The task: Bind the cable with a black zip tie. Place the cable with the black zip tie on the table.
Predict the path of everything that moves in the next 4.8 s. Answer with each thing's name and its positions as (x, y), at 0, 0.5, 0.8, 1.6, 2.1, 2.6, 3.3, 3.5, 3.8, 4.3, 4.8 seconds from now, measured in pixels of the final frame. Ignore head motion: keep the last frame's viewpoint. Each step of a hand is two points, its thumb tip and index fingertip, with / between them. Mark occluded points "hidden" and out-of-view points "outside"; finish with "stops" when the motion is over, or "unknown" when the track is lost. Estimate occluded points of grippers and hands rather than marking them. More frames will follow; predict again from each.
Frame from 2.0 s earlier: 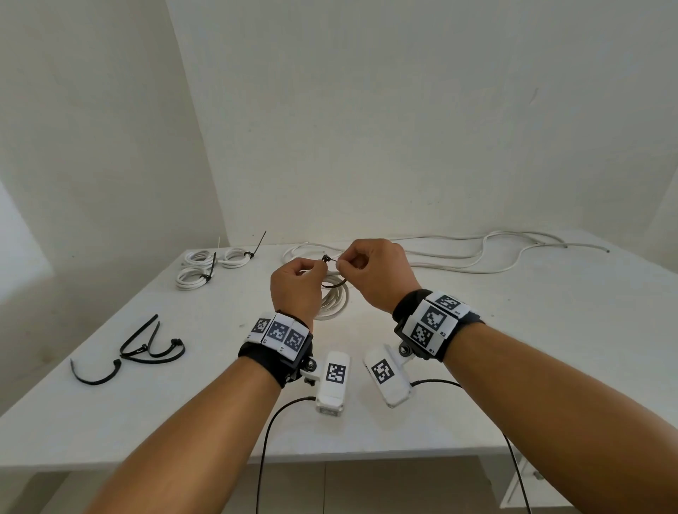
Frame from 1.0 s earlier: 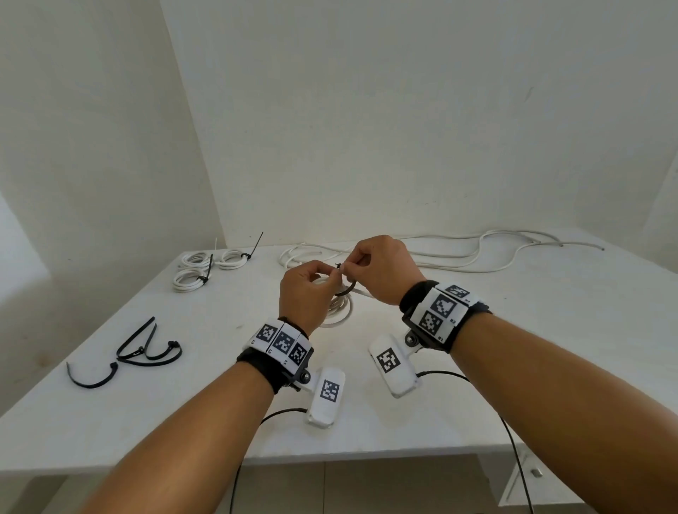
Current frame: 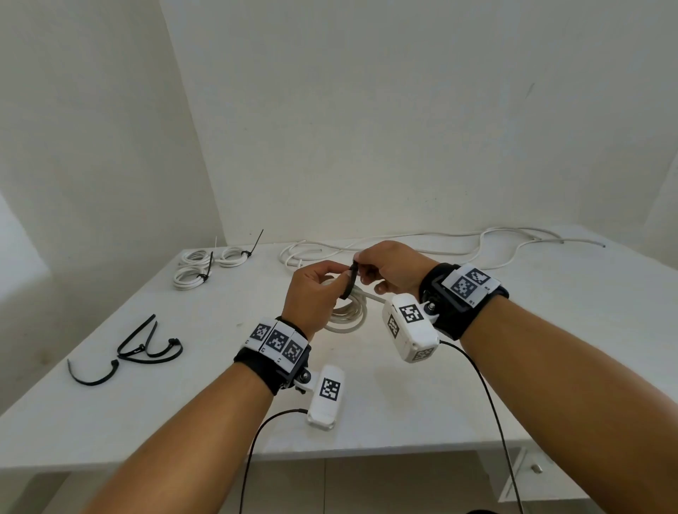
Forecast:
coiled white cable: (346, 309) (344, 306) (346, 307) (337, 310) (339, 309) (333, 313) (287, 318) (263, 309) (243, 282) (244, 264) (244, 270)
black zip tie: (351, 282) (340, 279) (339, 273) (343, 279) (337, 281) (342, 276) (301, 277) (267, 283) (254, 267) (242, 248) (246, 262)
left hand: (347, 272)/(353, 275) (334, 271)/(342, 279) (331, 273)/(330, 274) (321, 284)/(336, 297) (329, 262)/(337, 285) (333, 271)/(329, 290) (298, 293)/(294, 297) (261, 282)/(265, 285) (235, 271)/(239, 264) (242, 266)/(234, 259) (248, 276)/(236, 275)
right hand: (355, 257)/(358, 269) (332, 272)/(339, 264) (328, 289)/(330, 269) (334, 294)/(335, 277) (339, 262)/(335, 273) (343, 262)/(341, 248) (295, 265)/(297, 255) (290, 279)/(292, 293) (290, 319)/(328, 293) (291, 330)/(332, 283) (297, 331)/(333, 283)

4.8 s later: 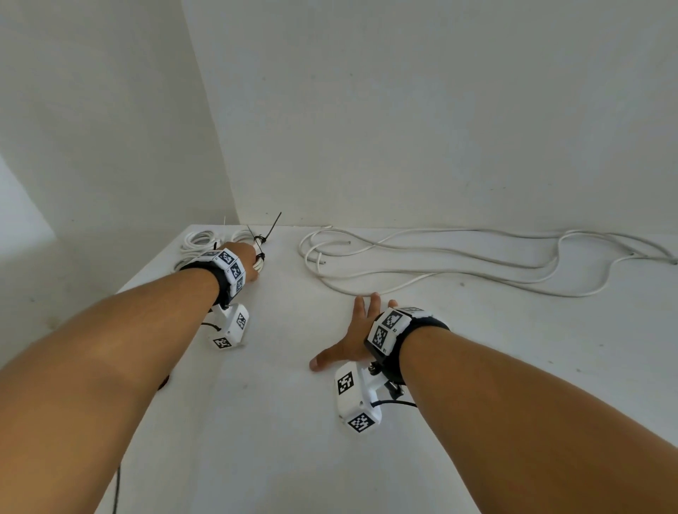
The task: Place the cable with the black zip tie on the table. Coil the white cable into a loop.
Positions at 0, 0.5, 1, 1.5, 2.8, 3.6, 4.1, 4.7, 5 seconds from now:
coiled white cable: (256, 261) (251, 268) (244, 280) (232, 297) stops
white cable: (424, 273) (424, 273) (446, 273) (482, 309) (398, 380) (435, 375) (454, 348) (393, 340) (419, 374)
left hand: (259, 272)/(245, 269) (302, 271)/(308, 262) (320, 241)/(320, 243) (368, 235)/(372, 250) (377, 264)/(392, 292) (407, 302)/(394, 358) (424, 265)/(426, 305) (395, 281)/(387, 306) (398, 303)/(392, 354)
right hand: (313, 367)/(362, 296) (317, 370)/(363, 295) (319, 369)/(363, 295) (396, 260)/(399, 241) (394, 345)/(402, 364) (427, 300)/(434, 302) (430, 288)/(421, 329) (396, 350)/(399, 357) (408, 340)/(411, 345)

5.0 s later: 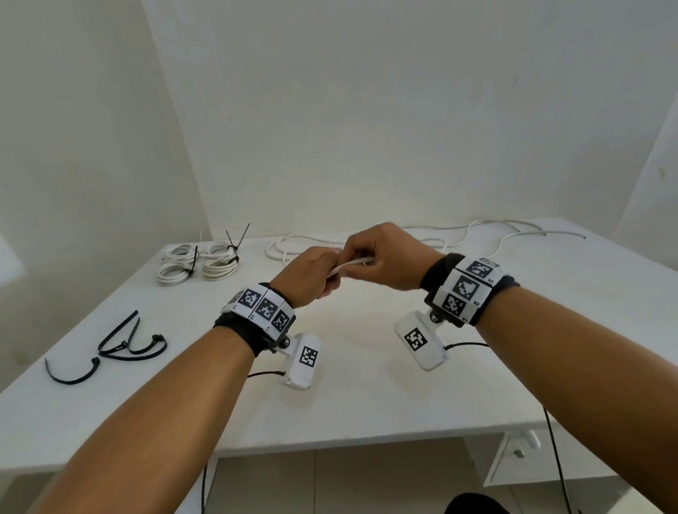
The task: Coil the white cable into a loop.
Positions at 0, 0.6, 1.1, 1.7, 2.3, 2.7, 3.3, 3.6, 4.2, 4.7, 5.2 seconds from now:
white cable: (341, 266) (342, 235) (329, 258) (346, 267) (356, 240) (320, 210) (313, 235) (333, 256) (331, 244) (328, 248) (275, 284)
left hand: (336, 251)/(334, 282) (334, 223)/(341, 245) (304, 213)/(314, 220) (343, 252)/(337, 273) (343, 221)/(342, 250) (304, 195)/(320, 214) (321, 235)/(316, 252) (329, 241)/(325, 279) (311, 211)/(310, 247) (308, 206)/(315, 247) (271, 247)/(282, 257)
right hand: (342, 269)/(345, 272) (354, 236)/(359, 268) (338, 273)/(350, 289) (352, 272)/(357, 276) (365, 226)/(367, 251) (348, 238)/(344, 254) (325, 274)/(329, 282) (337, 244)/(338, 244) (350, 226)/(341, 225) (335, 241)/(335, 236) (282, 268)/(283, 265)

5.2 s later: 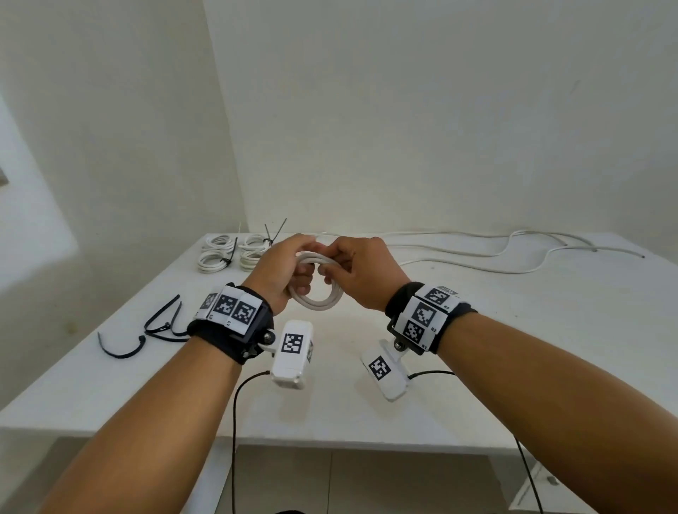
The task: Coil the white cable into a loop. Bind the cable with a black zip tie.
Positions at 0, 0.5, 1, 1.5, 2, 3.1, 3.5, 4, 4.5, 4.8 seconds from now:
white cable: (316, 281) (208, 310) (114, 322) (183, 291) (367, 275) (367, 284) (369, 287) (375, 295) (371, 287) (368, 286)
black zip tie: (173, 339) (166, 338) (159, 337) (234, 285) (381, 260) (362, 274) (367, 258) (383, 265) (379, 264) (379, 274)
left hand: (314, 243)/(325, 255) (195, 277)/(208, 276) (99, 297)/(93, 303) (169, 266)/(168, 269) (355, 252)/(365, 251) (353, 262)/(357, 267) (360, 259)/(368, 260) (382, 257)/(388, 261) (370, 255)/(372, 259) (365, 257)/(367, 259)
right hand: (324, 265)/(324, 262) (191, 282)/(198, 281) (183, 340)/(190, 332) (241, 292)/(251, 299) (387, 260)/(391, 259) (373, 293)/(364, 272) (372, 265)/(370, 263) (387, 255)/(386, 256) (391, 243)/(392, 235) (382, 257)/(380, 256)

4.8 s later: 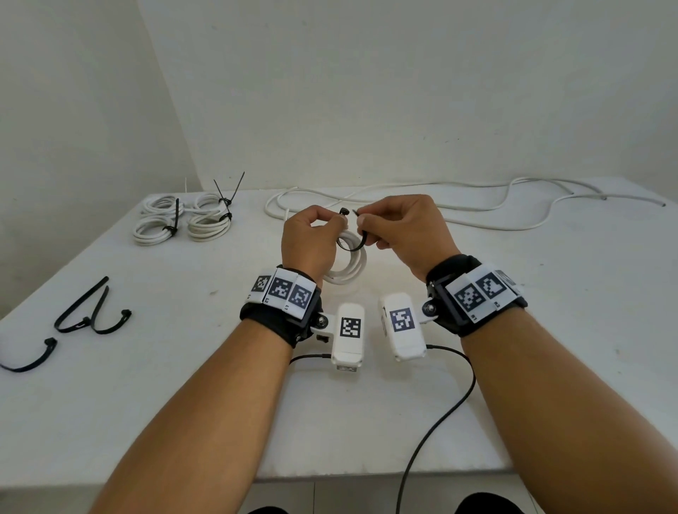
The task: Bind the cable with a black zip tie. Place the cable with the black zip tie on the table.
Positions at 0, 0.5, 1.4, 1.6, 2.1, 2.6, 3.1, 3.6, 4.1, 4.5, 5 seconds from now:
white cable: (345, 258) (349, 264) (382, 275) (383, 279) (382, 279) (385, 279) (372, 278) (148, 242) (138, 242) (150, 246) (132, 253)
black zip tie: (359, 244) (365, 242) (395, 237) (398, 241) (393, 232) (398, 231) (376, 236) (151, 210) (140, 229) (151, 237) (159, 233)
left hand: (341, 221)/(343, 224) (357, 221)/(359, 228) (379, 236)/(386, 246) (387, 229)/(396, 249) (389, 227)/(390, 255) (392, 231)/(387, 249) (380, 254)/(371, 245) (176, 228)/(177, 230) (147, 257)/(136, 255) (157, 255)/(146, 250) (264, 220)/(273, 220)
right hand: (363, 221)/(359, 218) (365, 220)/(367, 217) (396, 203)/(393, 211) (395, 205)/(393, 216) (392, 207)/(385, 225) (395, 205)/(389, 223) (383, 204)/(367, 229) (328, 285)/(386, 251) (326, 295)/(384, 249) stops

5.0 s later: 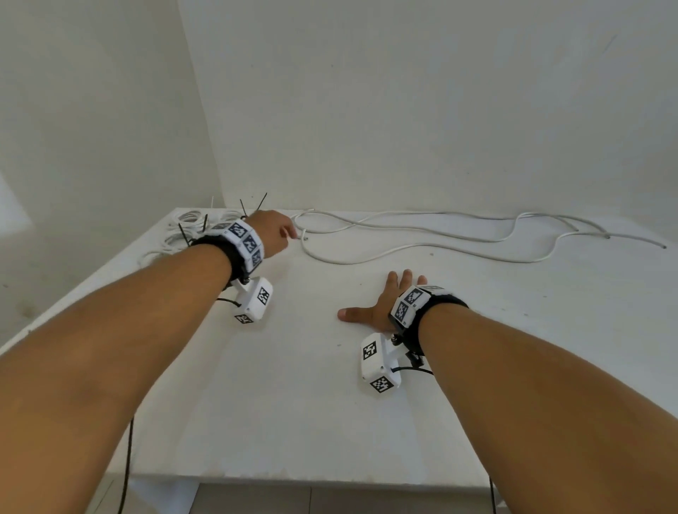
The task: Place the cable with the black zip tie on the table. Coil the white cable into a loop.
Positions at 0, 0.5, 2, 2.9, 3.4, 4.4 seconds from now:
white cable: (418, 245) (421, 242) (389, 235) (391, 262) (406, 236) (370, 274)
left hand: (284, 239)/(292, 239) (310, 256)/(315, 256) (370, 211)/(371, 236) (378, 238)/(372, 263) (394, 231)/(381, 264) (356, 213)/(360, 243)
right hand: (337, 312)/(394, 272) (340, 312)/(396, 271) (385, 232)/(391, 261) (388, 264)/(381, 268) (421, 231)/(418, 227) (376, 279)/(363, 281)

